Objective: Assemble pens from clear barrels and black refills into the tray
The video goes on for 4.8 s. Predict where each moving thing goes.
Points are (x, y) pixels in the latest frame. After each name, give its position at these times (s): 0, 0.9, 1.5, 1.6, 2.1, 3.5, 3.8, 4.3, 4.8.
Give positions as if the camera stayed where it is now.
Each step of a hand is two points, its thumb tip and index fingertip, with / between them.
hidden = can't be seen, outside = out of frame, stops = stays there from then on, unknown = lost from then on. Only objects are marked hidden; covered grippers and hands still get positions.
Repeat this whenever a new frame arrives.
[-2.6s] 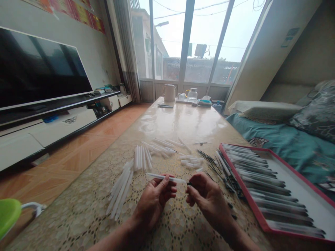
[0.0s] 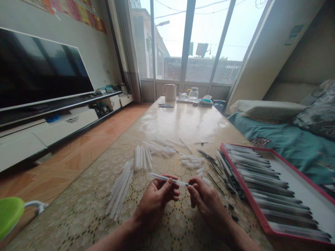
clear pen barrel: (169, 179) (207, 162) (192, 177) (189, 181) (182, 182) (197, 175) (266, 189) hidden hidden
clear pen cap: hidden (189, 161) (168, 174) (163, 175) (166, 177) hidden hidden hidden hidden
left hand: (173, 180)/(176, 180) (189, 166)/(189, 167) (169, 173)/(168, 173) (165, 173)/(164, 176) (168, 175)/(166, 179) (174, 182)/(171, 173) (176, 183)/(174, 176) (177, 183)/(176, 178) (175, 183)/(175, 181)
right hand: (190, 186)/(189, 193) (211, 173)/(207, 172) (199, 186)/(196, 184) (197, 188)/(195, 189) (195, 190)/(192, 190) (209, 186)/(203, 187) (275, 195)/(268, 191) (285, 211)/(279, 205) (196, 153)/(194, 151)

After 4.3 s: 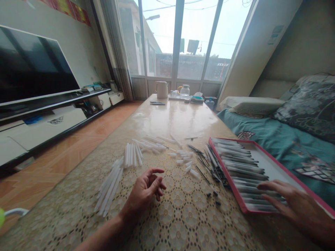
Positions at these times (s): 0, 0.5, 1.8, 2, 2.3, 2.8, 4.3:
clear pen barrel: hidden hidden (149, 170) (149, 170) (149, 170) (161, 181) (157, 173)
black pen refill: hidden hidden (184, 166) (179, 173) (177, 176) (167, 184) hidden
left hand: (165, 177)/(165, 173) (163, 177)/(164, 175) (152, 169)/(153, 170) (151, 169)/(151, 169) (150, 169)/(151, 169) (165, 182)/(170, 180) (159, 172)/(161, 172)
right hand: (260, 194)/(257, 189) (185, 148)/(184, 146) (192, 171)/(193, 174) (185, 178)/(186, 181) (185, 181)/(186, 183) (180, 179)/(182, 177) (183, 177)/(181, 175)

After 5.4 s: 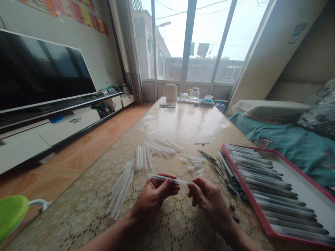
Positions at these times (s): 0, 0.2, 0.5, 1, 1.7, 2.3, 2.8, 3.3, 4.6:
clear pen barrel: (170, 180) (170, 180) (170, 180) (170, 179) (170, 179) (171, 180) (202, 160) (208, 158) (182, 188)
clear pen cap: hidden hidden hidden hidden hidden hidden hidden (190, 166) (173, 185)
left hand: (173, 181)/(175, 179) (173, 180)/(175, 179) (173, 180)/(176, 180) (173, 179)/(175, 179) (173, 180)/(176, 179) (174, 181)/(176, 180) (191, 207)/(193, 201) (190, 170)/(193, 169) (176, 185)/(176, 186)
right hand: (190, 182)/(190, 194) (192, 183)/(190, 193) (192, 184)/(192, 199) (190, 186)/(189, 191) (191, 185)/(191, 193) (192, 185)/(192, 200) (210, 172)/(207, 175) (217, 168)/(214, 165) (192, 195)/(192, 199)

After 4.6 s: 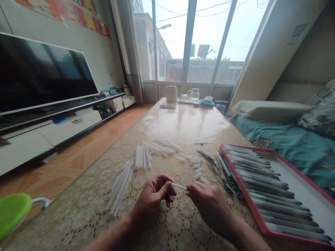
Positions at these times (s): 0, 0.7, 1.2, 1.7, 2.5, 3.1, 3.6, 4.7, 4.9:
clear pen barrel: (180, 186) (213, 163) (267, 186) hidden hidden hidden hidden hidden hidden
clear pen barrel: hidden hidden hidden hidden (179, 171) (166, 173) (155, 169) (161, 170) (161, 171)
black pen refill: hidden hidden hidden hidden hidden (213, 165) (187, 177) (163, 170) hidden
left hand: (174, 183)/(173, 184) (171, 176)/(172, 170) (175, 179)/(176, 176) (175, 179)/(176, 177) (175, 182)/(178, 174) (164, 171)/(167, 172) (153, 166)/(156, 168) (160, 172)/(163, 169) (161, 173)/(164, 170)
right hand: (189, 193)/(189, 198) (221, 170)/(215, 168) (275, 190)/(270, 189) (232, 166)/(230, 165) (191, 176)/(194, 179) (219, 173)/(218, 174) (194, 182)/(197, 187) (219, 172)/(219, 175) (225, 181)/(222, 180)

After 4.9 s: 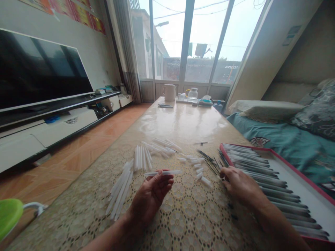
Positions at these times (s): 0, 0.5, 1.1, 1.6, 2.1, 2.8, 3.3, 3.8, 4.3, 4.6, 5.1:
clear pen barrel: (163, 173) (164, 175) (168, 176) (167, 177) (169, 178) (169, 178) (169, 178) (170, 178) (189, 163) (200, 157) (194, 162)
left hand: (163, 174)/(166, 172) (166, 174)/(169, 173) (169, 175)/(171, 174) (171, 176)/(173, 175) (172, 178)/(175, 177) (171, 178)/(175, 177) (172, 178)/(175, 177) (172, 177)/(175, 177) (188, 199)/(188, 193) (187, 173)/(191, 174) (178, 165)/(179, 163)
right hand: (226, 180)/(223, 179) (228, 181)/(220, 175) (192, 178)/(192, 177) (187, 181)/(188, 180) (190, 177)/(190, 191) (189, 180)/(190, 191) (189, 180)/(190, 191) (189, 182)/(190, 192) (198, 174)/(194, 178) (206, 168)/(202, 167) (202, 172)/(197, 169)

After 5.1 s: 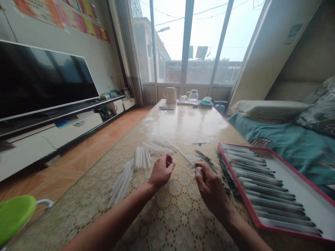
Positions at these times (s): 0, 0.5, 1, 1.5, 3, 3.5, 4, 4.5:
clear pen barrel: (189, 161) (178, 175) (177, 180) (179, 184) hidden hidden hidden hidden
clear pen cap: (172, 162) (163, 170) (169, 177) hidden hidden hidden hidden hidden
clear pen barrel: hidden hidden hidden hidden (176, 147) (168, 162) (163, 170) (158, 168)
left hand: (175, 164)/(176, 162) (165, 168)/(163, 168) (172, 175)/(171, 177) (175, 180)/(173, 180) (163, 168)/(162, 167) (170, 170)/(169, 165) (165, 168)/(167, 169) (160, 166)/(160, 168)
right hand: (196, 170)/(193, 168) (186, 181)/(186, 185) (184, 186)/(187, 191) (184, 186)/(186, 198) (182, 150)/(181, 150) (183, 163)/(182, 165) (179, 151)/(179, 154) (193, 161)/(189, 162)

